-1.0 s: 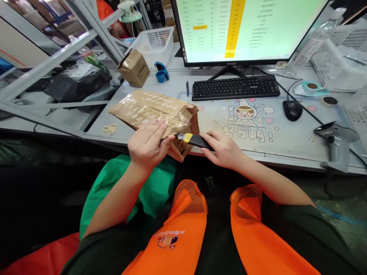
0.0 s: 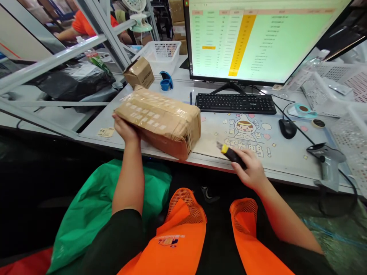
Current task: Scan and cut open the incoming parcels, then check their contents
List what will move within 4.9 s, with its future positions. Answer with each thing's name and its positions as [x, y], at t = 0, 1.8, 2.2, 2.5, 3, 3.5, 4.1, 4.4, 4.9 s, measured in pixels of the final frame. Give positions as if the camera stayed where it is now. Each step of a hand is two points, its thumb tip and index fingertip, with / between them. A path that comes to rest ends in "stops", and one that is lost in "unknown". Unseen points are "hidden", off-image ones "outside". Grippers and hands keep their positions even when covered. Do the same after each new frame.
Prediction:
long worn cardboard box: [161, 121] [169, 124] [173, 123] [180, 123] [177, 120] [184, 122] [193, 122] [210, 124] [223, 125]
black and yellow utility knife: [232, 155] [192, 114] [251, 138] [248, 139] [249, 150] [249, 150] [249, 150] [249, 150] [251, 140]
left hand: [106, 109]/[122, 108] [208, 134]/[200, 136] [205, 136]/[196, 136] [178, 145]/[174, 136] [172, 132]/[175, 127] [145, 131]/[158, 131] [185, 121]/[183, 128] [186, 111]/[186, 117] [210, 126]/[205, 122]
right hand: [232, 162]/[230, 149] [192, 113]/[206, 112] [254, 117]/[267, 130] [249, 142]/[251, 137] [193, 129]/[186, 120] [217, 116]/[205, 120] [206, 123]/[205, 127] [228, 124]/[223, 129] [253, 146]/[257, 142]

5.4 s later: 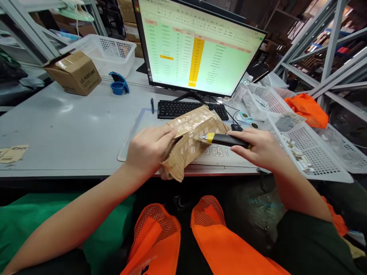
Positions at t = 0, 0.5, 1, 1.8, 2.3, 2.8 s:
long worn cardboard box: [189, 139] [191, 144] [185, 136] [190, 140] [187, 145] [182, 153]
black and yellow utility knife: [225, 140] [222, 139] [262, 117] [235, 149] [235, 149] hidden
left hand: [173, 140]/[177, 135] [180, 144]/[182, 143] [166, 135]/[168, 135] [176, 129]/[170, 135] [140, 113]/[138, 120] [145, 179]/[132, 180]
right hand: [234, 145]/[229, 133] [226, 141]/[221, 136] [260, 122]/[268, 122] [185, 153]/[190, 148] [210, 209]/[224, 187] [205, 174]/[198, 158]

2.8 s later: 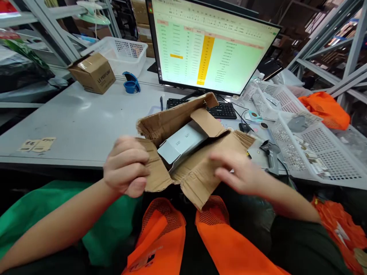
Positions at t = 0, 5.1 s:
pale blue flat pouch: [182, 143] [146, 149]
grey barcode scanner: [271, 154] [267, 144]
left hand: [154, 171]/[142, 172] [133, 159]/[126, 156]
right hand: [211, 170]/[205, 154] [263, 143]/[265, 143]

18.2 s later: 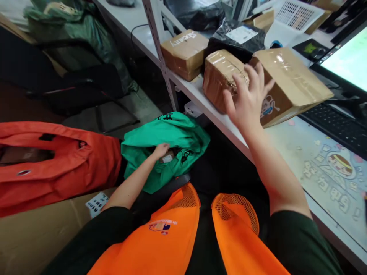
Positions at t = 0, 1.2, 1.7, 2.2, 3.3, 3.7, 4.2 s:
green sack: [165, 147] [174, 139] stops
beauty box with red and white tape: hidden hidden hidden [256, 143] outside outside [348, 142]
right hand: [225, 96]/[228, 84] [282, 173]/[288, 166] [280, 169]/[285, 164] outside outside outside [363, 255]/[347, 242]

